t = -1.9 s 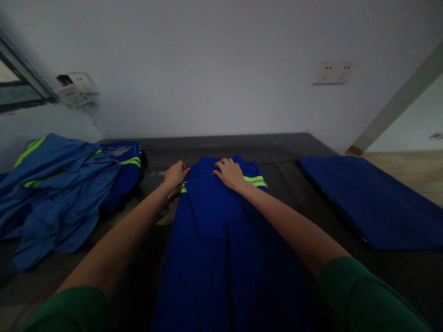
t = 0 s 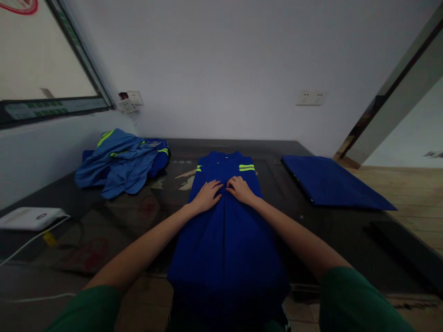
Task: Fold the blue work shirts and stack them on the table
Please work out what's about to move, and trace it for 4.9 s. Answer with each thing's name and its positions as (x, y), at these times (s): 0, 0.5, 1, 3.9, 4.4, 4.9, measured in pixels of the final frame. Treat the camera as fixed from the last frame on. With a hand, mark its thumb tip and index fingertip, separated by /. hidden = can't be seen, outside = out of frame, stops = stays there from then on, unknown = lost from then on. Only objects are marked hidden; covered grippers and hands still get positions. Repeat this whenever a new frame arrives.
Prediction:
dark blue work shirt with yellow stripes: (226, 223) (226, 229) (228, 232) hidden (236, 213) (233, 217)
left hand: (221, 195)/(224, 185) (223, 202)/(222, 187) (216, 263)/(223, 236) unknown

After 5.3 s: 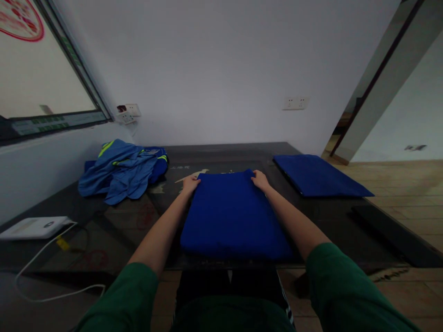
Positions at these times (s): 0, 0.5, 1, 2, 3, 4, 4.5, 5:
left hand: (200, 179)/(201, 182) (198, 180)/(198, 184) (201, 179)/(199, 182) (203, 171)/(205, 174) (206, 174)/(206, 176) (207, 181)/(208, 178) (207, 176)/(206, 176) (205, 177)/(205, 175)
right hand: (252, 177)/(250, 173) (260, 176)/(259, 178) (253, 176)/(255, 178) (249, 167)/(248, 171) (243, 166)/(251, 173) (251, 180)/(249, 179) (249, 176)/(248, 173) (250, 176)/(247, 172)

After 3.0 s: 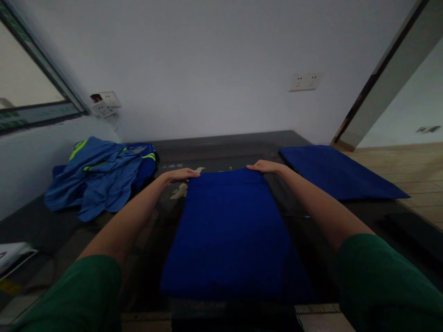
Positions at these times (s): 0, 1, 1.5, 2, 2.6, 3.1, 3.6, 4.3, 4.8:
dark blue work shirt with yellow stripes: (230, 231) (231, 233) (231, 230) (231, 230) (230, 228) (231, 225) (231, 222) stops
left hand: (201, 178)/(200, 180) (202, 187)/(203, 182) (201, 181)/(201, 180) (199, 183)/(199, 179) (197, 181)/(195, 180) (196, 175)/(197, 172) (199, 177)/(199, 171) (191, 182)/(187, 184) (194, 198)/(193, 189)
right hand: (245, 167)/(255, 174) (255, 184)/(253, 183) (253, 178)/(251, 174) (254, 178)/(250, 173) (250, 176)/(249, 171) (251, 173)/(249, 169) (257, 173)/(252, 169) (260, 175)/(259, 167) (266, 189)/(262, 181)

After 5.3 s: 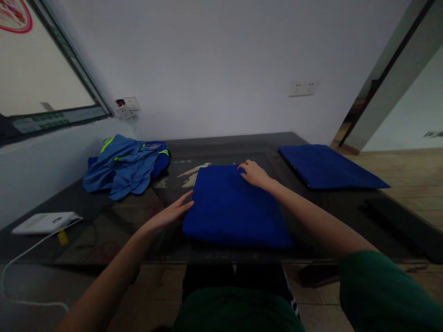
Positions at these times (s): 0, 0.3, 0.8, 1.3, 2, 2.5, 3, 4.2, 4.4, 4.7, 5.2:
left hand: (195, 201)/(195, 191) (187, 224)/(189, 208) (185, 243)/(190, 233) (189, 242)/(192, 241) (219, 184)/(215, 176) (212, 181)/(204, 176) (210, 177)/(206, 171) (209, 177)/(205, 170) (217, 184)/(219, 176) (230, 224)/(236, 208) (232, 233)/(236, 211)
right hand: (242, 175)/(238, 170) (204, 179)/(204, 175) (201, 183)/(202, 175) (194, 185)/(195, 177) (246, 179)/(246, 172) (248, 179)/(252, 171) (248, 174)/(252, 169) (256, 168)/(257, 162) (249, 170)/(249, 161) (239, 213)/(236, 198) (239, 224)/(236, 207)

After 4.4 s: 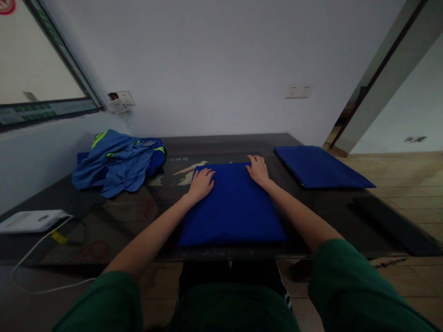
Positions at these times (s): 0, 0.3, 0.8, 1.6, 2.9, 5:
dark blue work shirt with yellow stripes: (229, 203) (229, 204) (229, 200) (229, 204) (230, 204) (322, 163)
left hand: (214, 181)/(216, 173) (227, 219)/(233, 205) (229, 228)/(233, 207) (218, 237)/(224, 209) (191, 180)/(193, 175) (288, 154)/(285, 149)
right hand: (246, 168)/(246, 158) (236, 209)/(233, 195) (236, 220)/(233, 203) (244, 229)/(239, 211) (282, 223)/(281, 208) (368, 178)/(359, 175)

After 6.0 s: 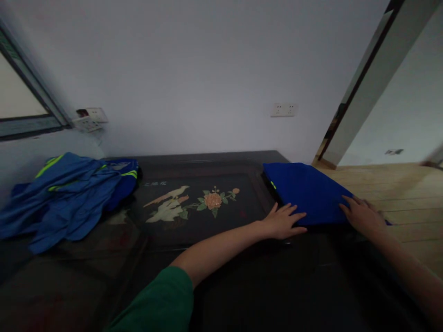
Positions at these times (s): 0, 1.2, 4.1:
dark blue work shirt with yellow stripes: (309, 193) (316, 207) (316, 207)
light blue work shirt with yellow stripes: (64, 196) (86, 194) (190, 268)
left hand: (303, 231)/(305, 216) (137, 214)/(139, 207) outside

